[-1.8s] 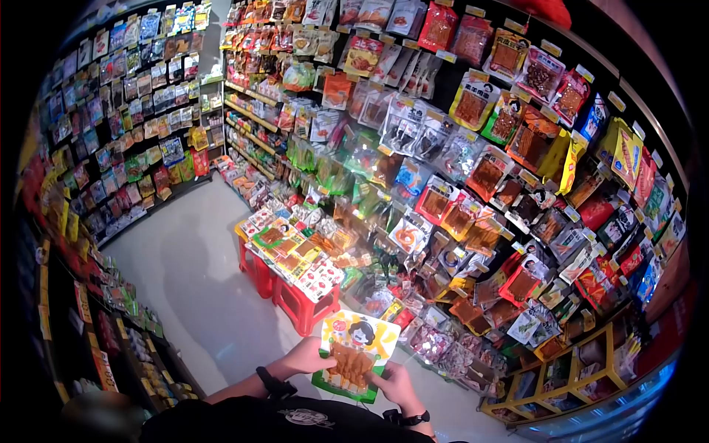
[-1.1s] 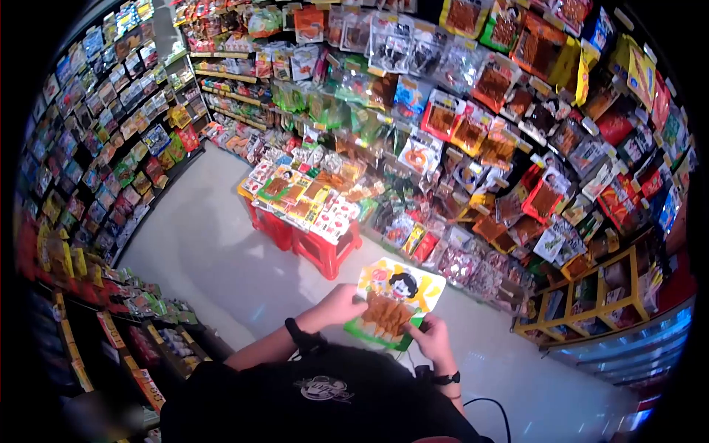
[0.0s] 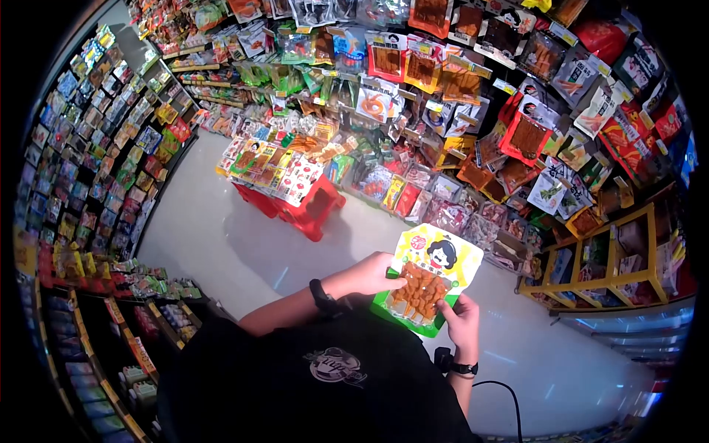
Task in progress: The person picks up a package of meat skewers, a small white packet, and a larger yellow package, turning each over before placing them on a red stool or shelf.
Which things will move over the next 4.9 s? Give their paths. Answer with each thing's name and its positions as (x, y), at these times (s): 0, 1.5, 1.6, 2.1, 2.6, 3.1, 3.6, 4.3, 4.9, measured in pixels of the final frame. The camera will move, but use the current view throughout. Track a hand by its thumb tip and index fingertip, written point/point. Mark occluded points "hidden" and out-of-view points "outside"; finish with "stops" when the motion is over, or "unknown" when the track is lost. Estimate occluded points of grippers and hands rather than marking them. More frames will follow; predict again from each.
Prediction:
green and yellow meat skewer package: (427, 279) (514, 97) (514, 91) (480, 58) (433, 21) (430, 8) stops
left hand: (404, 283)/(412, 268) (495, 111)/(495, 111) (497, 104)/(495, 104) (469, 71)/(465, 68) (419, 33)/(419, 33) (414, 16)/(414, 17) stops
right hand: (440, 302)/(441, 297) (527, 119)/(525, 118) (529, 112)/(526, 110) (506, 85)/(501, 75) (457, 44)/(455, 34) (447, 29)/(447, 25) stops

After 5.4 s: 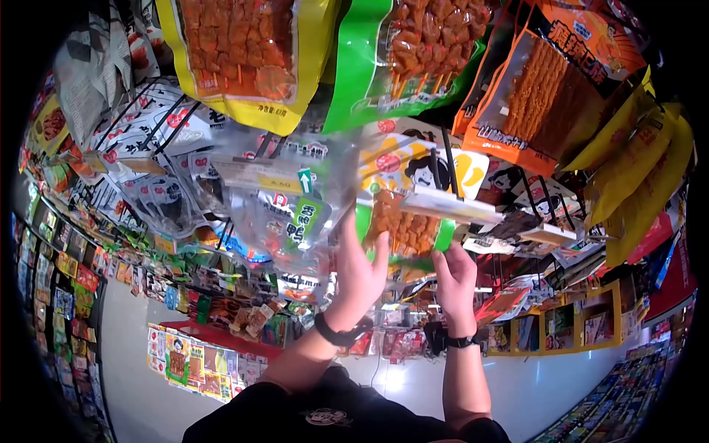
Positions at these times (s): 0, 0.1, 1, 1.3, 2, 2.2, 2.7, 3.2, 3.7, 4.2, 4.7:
green and yellow meat skewer package: (412, 205) (414, 202) (402, 221) stops
left hand: (384, 235)/(357, 207) (400, 241)/(352, 207) (351, 412)/(349, 406) outside outside outside outside outside outside outside outside
right hand: (437, 254)/(434, 242) (437, 247)/(434, 239) (409, 419)/(408, 415) outside/(407, 442) outside outside outside outside outside outside outside

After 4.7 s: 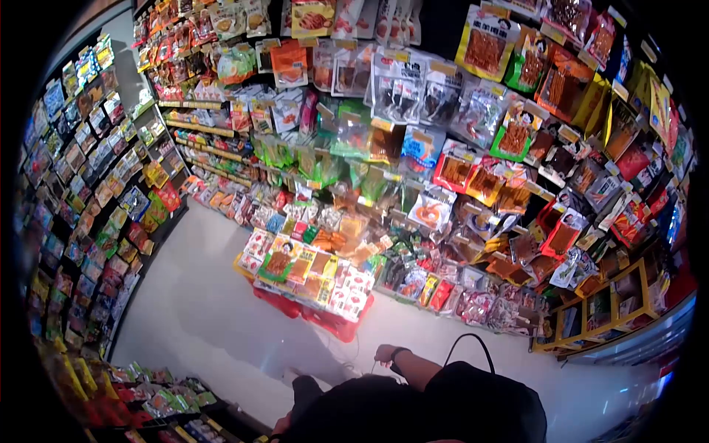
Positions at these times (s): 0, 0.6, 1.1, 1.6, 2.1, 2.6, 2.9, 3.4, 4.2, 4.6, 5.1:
green and yellow meat skewer package: (279, 259) (279, 259) (279, 259) (279, 259) (279, 259) (279, 259) (279, 259) (280, 264) (287, 314) (314, 325) (387, 333)
left hand: (291, 407)/(291, 414) (259, 366)/(256, 373) (295, 321)/(289, 329) (324, 320)/(316, 329) (293, 341)/(288, 350) (262, 276)/(260, 276) (265, 269)/(261, 260) (265, 272)/(259, 264) (254, 318)/(268, 307) (277, 325)/(295, 315) (349, 330)/(356, 330)
right hand: (374, 359)/(378, 362) (316, 342)/(320, 345) (386, 335)/(386, 342) (408, 327)/(408, 333) (409, 320)/(407, 323) (343, 296)/(343, 299) (290, 268)/(293, 270) (287, 270)/(288, 271) (280, 345)/(280, 339) (299, 352)/(299, 352) (370, 362)/(371, 357)

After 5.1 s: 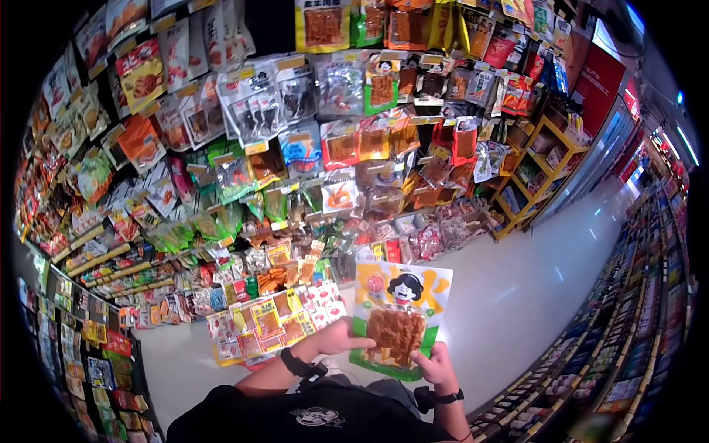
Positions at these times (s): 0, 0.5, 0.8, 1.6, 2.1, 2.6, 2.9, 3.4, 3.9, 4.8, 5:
green and yellow meat skewer package: (399, 320) (476, 304) (496, 298) (506, 224) (507, 197) (517, 178) (518, 182) (531, 226) (539, 257) (519, 261) (509, 252)
left hand: (372, 344)/(376, 338) (459, 325)/(451, 318) (481, 317)/(470, 316) (491, 232)/(482, 237) (503, 204)/(499, 203) (523, 185)/(519, 185) (529, 190)/(525, 191) (547, 236)/(541, 234) (558, 271)/(550, 268) (544, 278)/(535, 278) (530, 275)/(520, 275)
right hand: (410, 352)/(407, 347) (489, 328)/(484, 312) (513, 317)/(507, 308) (512, 230)/(508, 222) (518, 205)/(513, 202) (533, 183)/(525, 179) (535, 180)/(528, 183) (550, 214)/(543, 223) (560, 246)/(553, 255) (540, 256)/(538, 262) (532, 249)/(528, 253)

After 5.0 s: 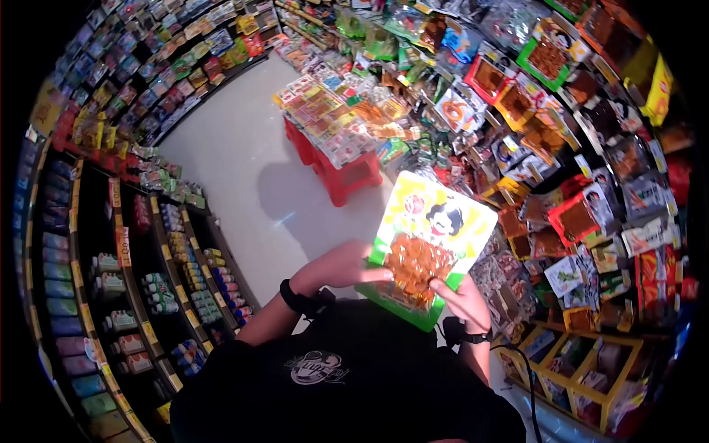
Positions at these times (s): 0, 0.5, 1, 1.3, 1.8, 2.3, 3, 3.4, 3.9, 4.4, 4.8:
green and yellow meat skewer package: (427, 250) (425, 201) (365, 160) (381, 95) (455, 43) outside outside outside stops
left hand: (385, 278)/(387, 266) (397, 227)/(397, 215) (337, 175)/(345, 162) (344, 109)/(348, 106) (420, 52)/(423, 52) (455, 5)/(457, 0) outside outside outside outside outside
right hand: (433, 283)/(428, 280) (446, 231)/(440, 224) (379, 170)/(380, 170) (387, 126)/(388, 121) (456, 77)/(458, 72) (495, 29)/(497, 19) outside outside outside outside outside

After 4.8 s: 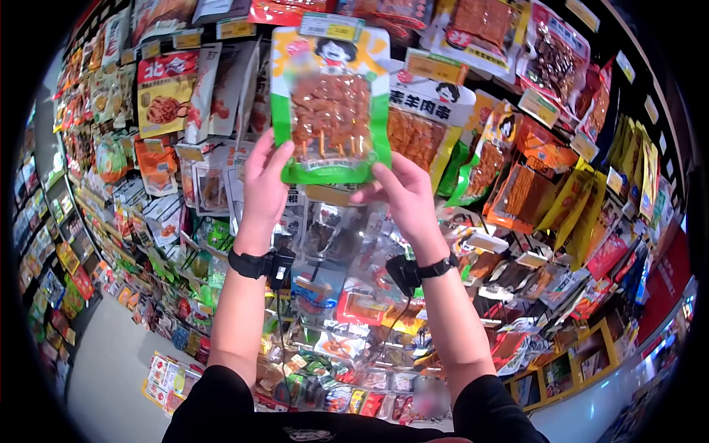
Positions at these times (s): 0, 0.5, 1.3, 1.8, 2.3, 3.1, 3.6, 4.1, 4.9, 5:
green and yellow meat skewer package: (330, 106) (346, 232) (496, 371) (526, 366) (531, 264) (512, 173) (516, 171) (514, 176) (507, 191) (507, 191)
left hand: (286, 146)/(288, 125) (314, 279)/(310, 255) (464, 399)/(464, 391) (494, 409)/(492, 404) (509, 306)/(506, 301) (495, 197)/(496, 196) (500, 191)/(501, 190) (496, 197)/(495, 196) (474, 222)/(465, 200) (462, 247)/(460, 228)
right hand: (376, 167)/(366, 159) (383, 306)/(375, 290) (491, 401)/(491, 403) (524, 408)/(522, 399) (541, 314)/(533, 306) (537, 220)/(527, 212) (539, 216)/(529, 211) (537, 219)/(529, 213) (544, 255)/(541, 236) (548, 269)/(543, 253)

